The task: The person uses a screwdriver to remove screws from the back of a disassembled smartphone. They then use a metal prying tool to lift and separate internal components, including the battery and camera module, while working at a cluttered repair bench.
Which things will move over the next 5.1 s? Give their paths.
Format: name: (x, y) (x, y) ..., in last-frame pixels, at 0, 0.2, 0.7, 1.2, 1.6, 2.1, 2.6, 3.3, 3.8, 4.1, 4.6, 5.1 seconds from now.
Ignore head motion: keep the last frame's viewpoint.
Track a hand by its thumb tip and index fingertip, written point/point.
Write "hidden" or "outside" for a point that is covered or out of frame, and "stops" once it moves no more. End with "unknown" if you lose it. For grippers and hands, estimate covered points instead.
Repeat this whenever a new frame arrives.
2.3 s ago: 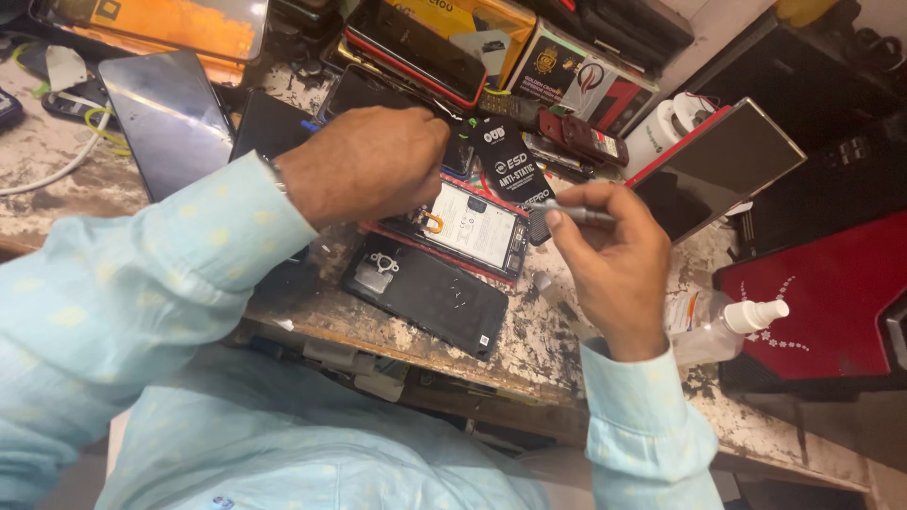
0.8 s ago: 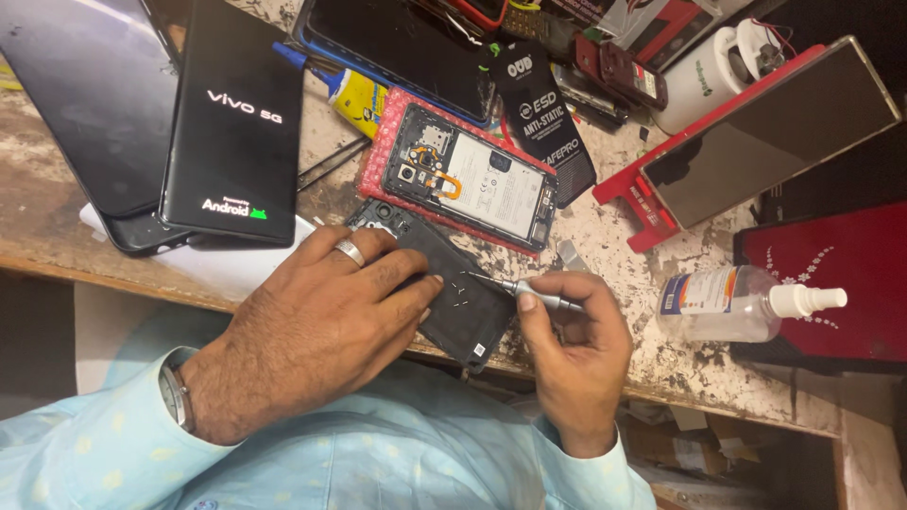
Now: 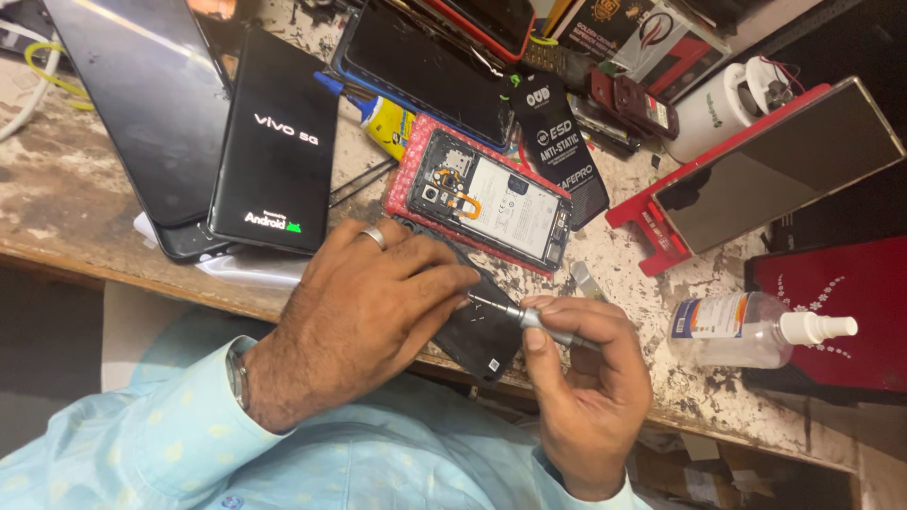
silver precision screwdriver: (546, 326) (549, 328) (542, 328) (541, 327) (564, 295) (510, 239) (487, 227) (487, 217) (460, 209) (468, 208) (475, 205) (563, 285)
left hand: (453, 311)/(469, 281) (459, 311)/(461, 294) (451, 312)/(458, 294) (454, 309)/(455, 292) (455, 305)/(462, 247) (452, 300)/(429, 220) (450, 301)/(426, 217) (446, 301)/(425, 217) (446, 301)/(423, 212) (447, 300)/(424, 216) (449, 301)/(427, 214) (454, 298)/(433, 211)
right hand: (532, 333)/(553, 319) (534, 333)/(553, 319) (526, 337)/(543, 321) (524, 333)/(540, 319) (550, 304)/(566, 285) (503, 245)/(508, 230) (481, 246)/(477, 222) (487, 219)/(535, 207) (471, 233)/(443, 184) (475, 210)/(477, 174) (470, 217)/(464, 187) (552, 282)/(556, 263)

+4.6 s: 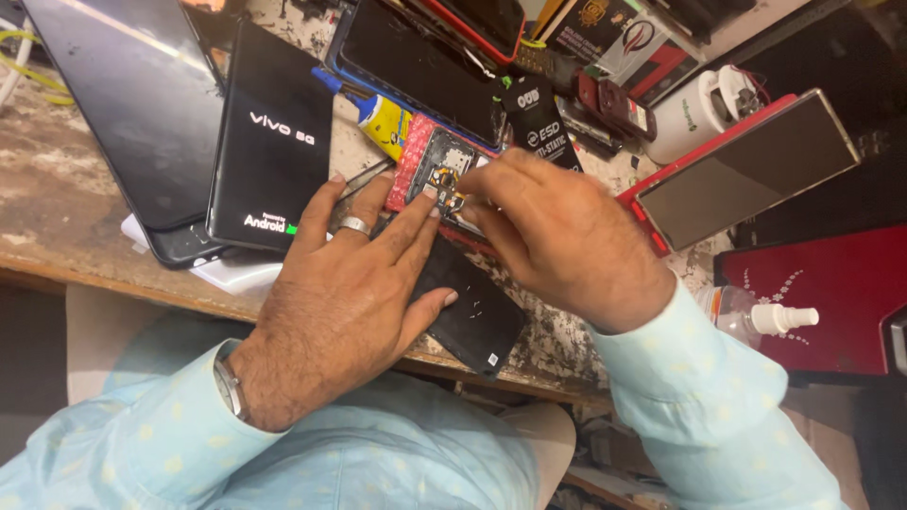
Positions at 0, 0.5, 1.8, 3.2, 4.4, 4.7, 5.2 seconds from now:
silver precision screwdriver: (473, 203) (559, 279) (539, 293) (556, 321) (480, 123) (479, 115) (481, 114)
opened smartphone with exposed battery: (475, 191) (496, 194) (498, 197) (498, 197) (483, 195) (480, 188) (475, 187)
left hand: (448, 297)/(423, 211) (452, 294)/(429, 208) (464, 280)/(460, 269) (462, 267)/(477, 277) (432, 277)/(427, 239) (430, 276)/(421, 238) (436, 275)/(426, 231)
right hand: (469, 214)/(463, 184) (548, 276)/(551, 257) (539, 292)/(549, 267) (548, 328)/(580, 320) (449, 158)/(461, 134) stops

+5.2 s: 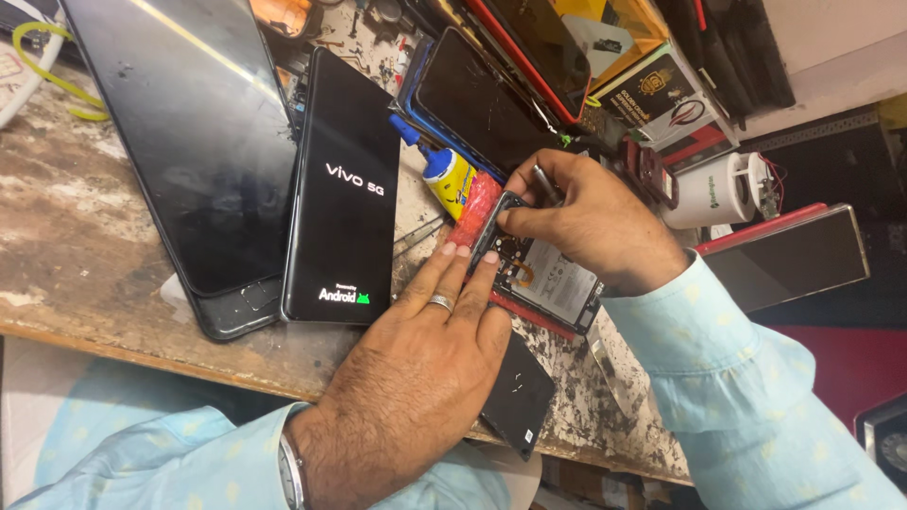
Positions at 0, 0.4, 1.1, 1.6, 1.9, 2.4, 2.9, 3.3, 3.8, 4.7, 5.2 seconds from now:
silver precision screwdriver: (540, 184) (580, 197) (722, 382) (703, 400) (692, 400) (696, 344) (592, 220) (592, 201) (572, 194) stops
opened smartphone with exposed battery: (536, 271) (549, 277) (632, 330) (632, 330) (632, 330) (632, 330) (577, 287) stops
left hand: (483, 354)/(474, 304) (476, 354)/(479, 309) (555, 285)/(567, 283) (553, 298)/(570, 314) (558, 309)/(570, 322) (543, 310)/(558, 262) (524, 338)/(509, 254) (519, 336)/(506, 255) stops
right hand: (504, 224)/(512, 205) (560, 199)/(544, 197) (723, 400)/(785, 379) (680, 407)/(767, 411) (666, 405)/(750, 413) (672, 347)/(736, 349) (581, 225)/(602, 200) (563, 199)/(585, 188) (564, 200)/(590, 182) stops

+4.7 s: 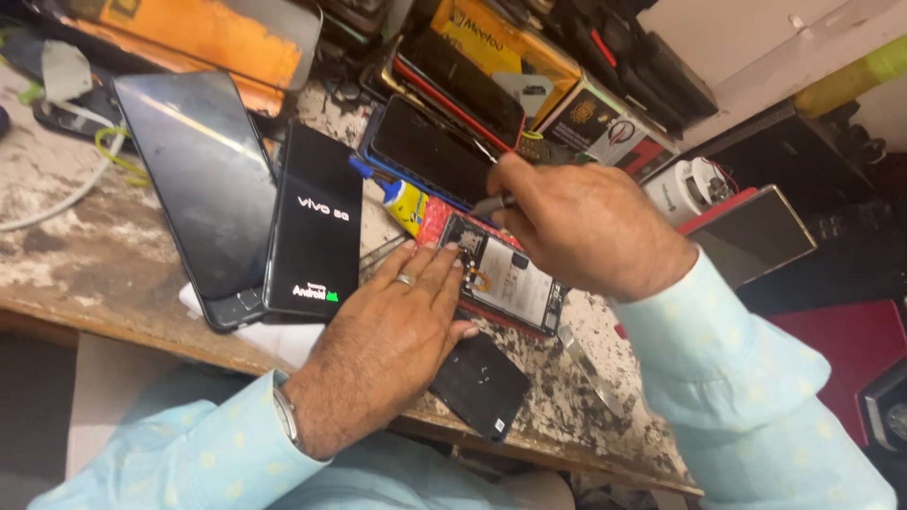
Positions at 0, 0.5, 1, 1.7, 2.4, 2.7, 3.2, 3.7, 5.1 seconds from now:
silver precision screwdriver: (495, 204) (493, 198) (490, 201) (489, 202) (497, 201) (501, 205) (501, 200) (502, 209) (541, 363)
left hand: (473, 330)/(452, 259) (469, 328)/(449, 261) (471, 328)/(450, 259) (472, 329)/(451, 258) (473, 329)/(452, 260) (472, 329)/(454, 261) (474, 329)/(455, 260) (476, 329)/(457, 259) (457, 358)/(463, 335)
right hand: (489, 206)/(518, 192) (484, 210)/(510, 192) (482, 212)/(498, 190) (483, 211)/(487, 190) (483, 219)/(483, 190) (480, 217)/(483, 181) (478, 212)/(489, 185) (476, 207)/(474, 168) (532, 365)/(557, 342)

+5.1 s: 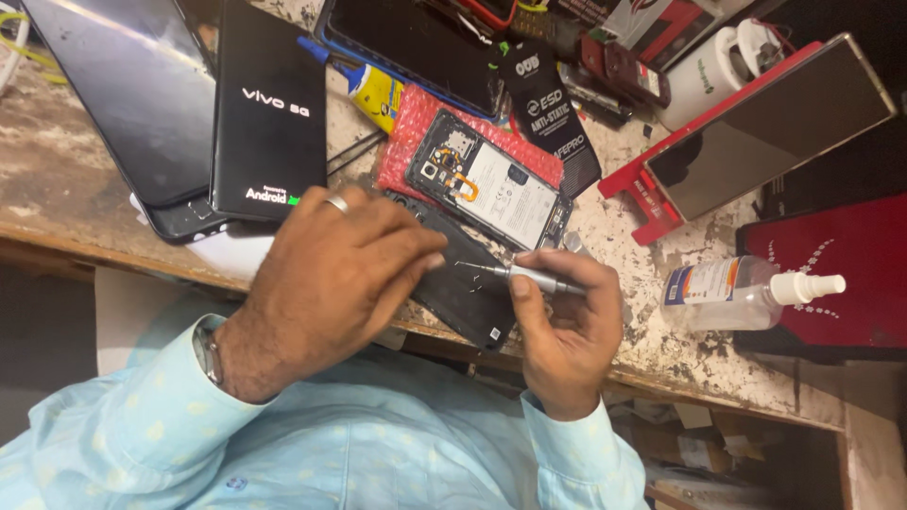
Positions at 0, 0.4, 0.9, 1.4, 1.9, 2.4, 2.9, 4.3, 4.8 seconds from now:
silver precision screwdriver: (530, 278) (523, 284) (517, 282) (554, 219) (471, 154) (431, 133) (430, 140) (413, 146) (412, 147)
opened smartphone with exposed battery: (490, 184) (490, 184) (490, 184) (490, 184) (472, 177) (464, 180) (470, 190) (473, 200) (469, 209)
left hand: (430, 267)/(436, 242) (444, 275)/(438, 259) (439, 271)/(438, 250) (450, 278)/(431, 195) (456, 289)/(417, 188) (462, 285)/(414, 186) (457, 290)/(418, 183) (451, 285)/(417, 182) (449, 288)/(421, 180)
right hand: (521, 281)/(550, 255) (507, 290)/(540, 270) (500, 290)/(536, 264) (528, 223)/(566, 191) (448, 167)/(462, 134) (433, 160)/(429, 111) (432, 141)/(471, 123) (417, 156)/(391, 121) (412, 150)/(397, 111)

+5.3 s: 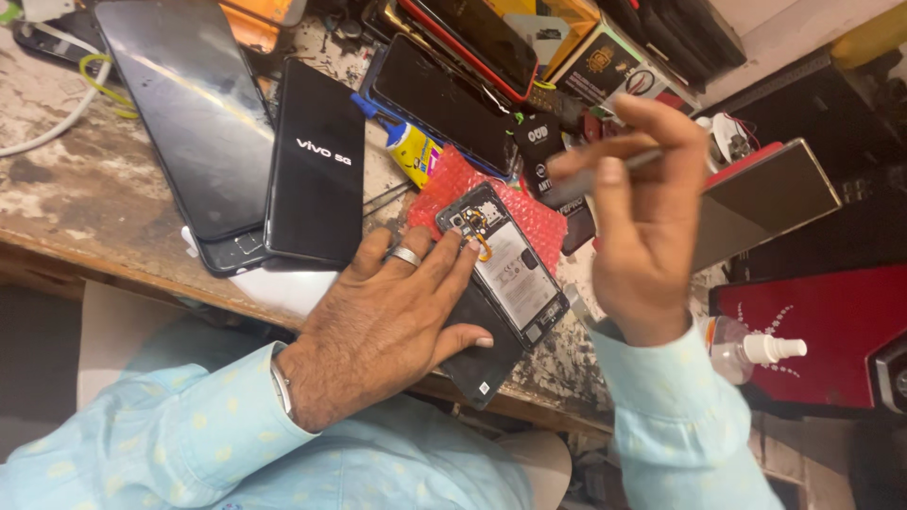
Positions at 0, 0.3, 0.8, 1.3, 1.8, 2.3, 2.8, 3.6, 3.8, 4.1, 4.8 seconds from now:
silver precision screwdriver: (592, 180) (595, 199) (598, 223) (601, 239) (641, 260) (600, 263) (643, 332) (561, 353) (561, 352) (590, 342) (577, 331)
opened smartphone with exposed battery: (503, 264) (507, 252) (514, 249) (526, 250) (558, 245) (514, 218) (424, 235) (467, 263) (467, 261) (473, 279) (476, 284)
black phone showing vivo 5G logo: (316, 163) (316, 163) (316, 163) (351, 173) (348, 184) stops
black phone back cover: (476, 334) (476, 334) (476, 334) (485, 321) (488, 331) (509, 362) stops
left hand: (484, 339)/(462, 246) (480, 331)/(463, 246) (452, 315)/(454, 280) (453, 318)/(452, 283) (470, 325)/(470, 276) (479, 278)/(453, 182) (421, 266)/(427, 217) (452, 296)/(434, 190) (464, 293)/(471, 213) (476, 297)/(486, 214) (479, 304)/(486, 288)
right hand: (608, 174)/(624, 125) (509, 298)/(552, 239) (506, 309)/(551, 229) (554, 257)/(556, 239) (596, 262)/(596, 245) (551, 244)/(550, 228) (701, 294)/(662, 298) (544, 352)/(592, 329) (542, 352)/(591, 330) (578, 350)/(625, 322) (561, 340)/(621, 325)

